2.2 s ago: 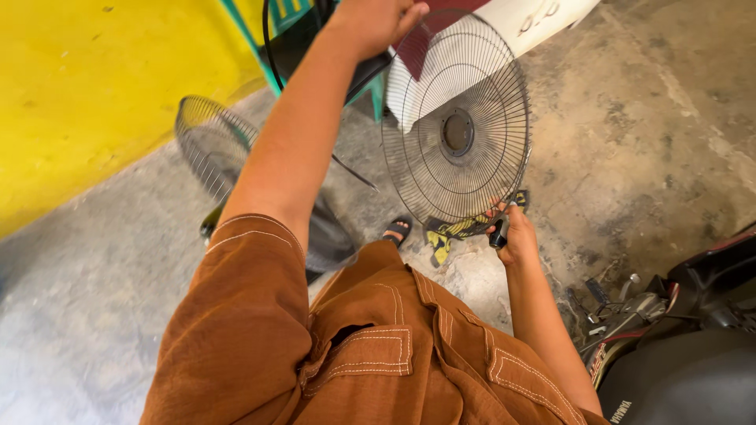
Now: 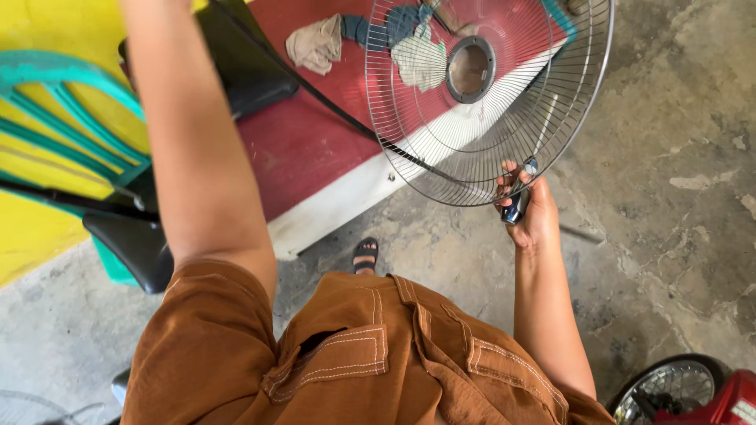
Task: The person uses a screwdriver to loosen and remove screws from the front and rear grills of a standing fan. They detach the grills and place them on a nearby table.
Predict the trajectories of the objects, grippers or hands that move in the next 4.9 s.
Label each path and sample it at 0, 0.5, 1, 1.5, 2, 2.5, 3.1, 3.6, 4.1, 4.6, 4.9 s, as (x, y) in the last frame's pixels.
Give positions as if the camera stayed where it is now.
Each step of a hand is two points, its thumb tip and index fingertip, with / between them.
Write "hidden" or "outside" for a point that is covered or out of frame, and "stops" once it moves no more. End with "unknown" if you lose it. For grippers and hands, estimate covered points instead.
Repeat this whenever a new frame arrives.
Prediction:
round wire fan grill: (475, 73) outside outside outside outside outside stops
black and blue handled screwdriver: (523, 189) outside outside outside outside outside stops
black plastic grill rim band: hidden (316, 90) (217, 104) (320, 36) (286, 76) (284, 105) (302, 87) (307, 81) (313, 78) (305, 81) (302, 83)
right hand: (526, 174)/(508, 168) (486, 79)/(467, 80) (457, 17)/(446, 25) outside/(440, 13) (444, 30)/(440, 35) (458, 36)/(451, 36) (459, 64)/(453, 63) (397, 72)/(389, 86) (394, 80)/(388, 90) (404, 86)/(393, 88) (424, 73)/(422, 70)

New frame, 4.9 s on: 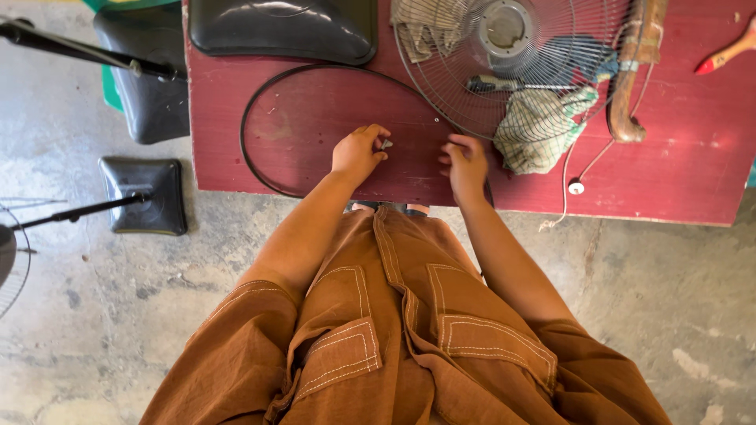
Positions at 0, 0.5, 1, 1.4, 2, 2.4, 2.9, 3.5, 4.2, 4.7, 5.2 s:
black plastic grill rim band: (295, 68) (330, 63) (311, 53) (276, 24) outside outside outside outside outside outside outside
left hand: (383, 157)/(385, 137) (396, 156)/(397, 137) (392, 166)/(398, 152) (401, 154)/(415, 145) (436, 94)/(448, 80) (428, 55)/(430, 46) (428, 60)/(429, 49) (445, 77)/(454, 49) (472, 74)/(498, 20) (369, 57)/(369, 24) (302, 116)/(289, 115)
right hand: (453, 147)/(457, 139) (489, 202)/(505, 209) (478, 129)/(477, 128) (465, 68)/(462, 62) (466, 37)/(463, 31) (450, 96)/(444, 82) (449, 90)/(443, 70) (491, 48)/(485, 40) (561, 48)/(564, 36) (517, 58)/(514, 51) (435, 121)/(439, 96)

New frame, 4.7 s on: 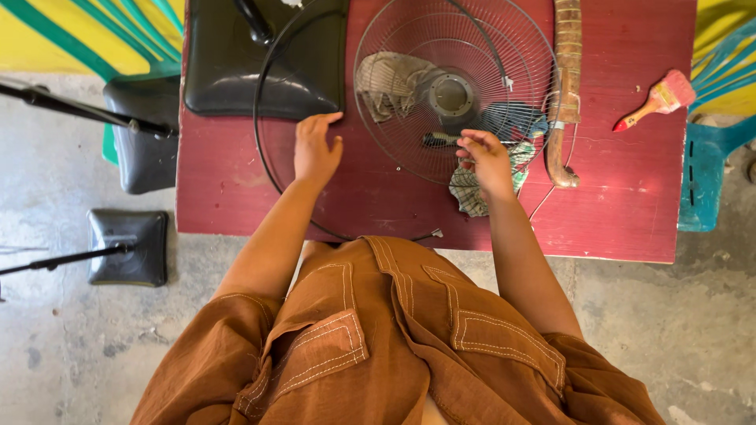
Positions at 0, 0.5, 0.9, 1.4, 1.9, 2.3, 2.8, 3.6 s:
black plastic grill rim band: (265, 65) (238, 87) (224, 106) (256, 139) (256, 139) (256, 139) hidden hidden
left hand: (336, 138)/(336, 113) (278, 184)/(266, 181) (284, 182)/(274, 174) (258, 205)/(248, 195) (165, 303)/(160, 293) outside/(37, 416) outside outside
right hand: (467, 141)/(465, 134) (399, 192)/(402, 170) (407, 178)/(415, 165) (336, 206)/(333, 191) (199, 287)/(188, 274) (71, 400)/(52, 391) outside outside

